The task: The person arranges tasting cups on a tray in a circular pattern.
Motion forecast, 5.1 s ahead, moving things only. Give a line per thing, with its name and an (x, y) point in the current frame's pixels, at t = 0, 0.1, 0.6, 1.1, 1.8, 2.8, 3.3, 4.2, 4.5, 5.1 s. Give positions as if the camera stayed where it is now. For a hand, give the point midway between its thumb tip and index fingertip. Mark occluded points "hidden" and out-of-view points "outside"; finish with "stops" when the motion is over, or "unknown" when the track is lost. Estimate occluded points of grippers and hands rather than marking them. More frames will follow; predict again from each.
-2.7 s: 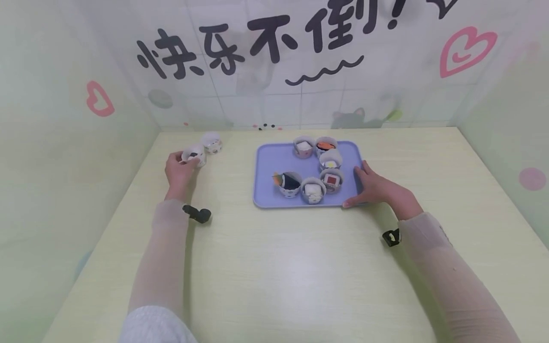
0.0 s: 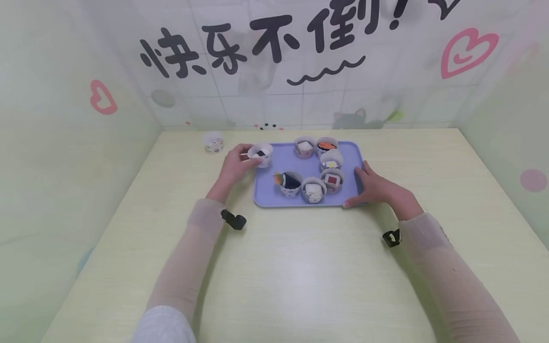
paper cup with black-banded white sushi: (261, 155) (263, 156) (274, 162) (277, 167) stops
left hand: (250, 153) (252, 154) (262, 159) (266, 165) (265, 165) (247, 158) (236, 154) (207, 135) (202, 133) (202, 137)

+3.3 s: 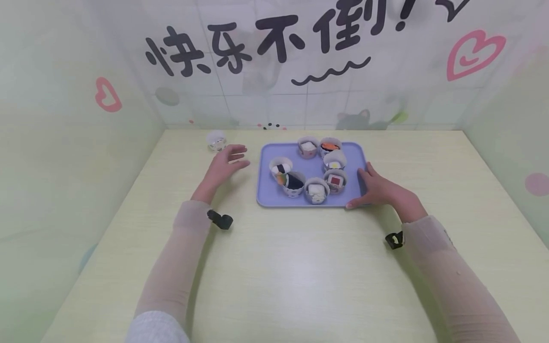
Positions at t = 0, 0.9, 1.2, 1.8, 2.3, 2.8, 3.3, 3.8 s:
white patterned paper cup with pale contents: (217, 141) (217, 141) (217, 141) (215, 141) (218, 141) (244, 139) (275, 149) (286, 152)
left hand: (239, 154) (210, 134) (206, 132) (205, 136) (210, 138) (234, 135) (265, 144) (271, 146)

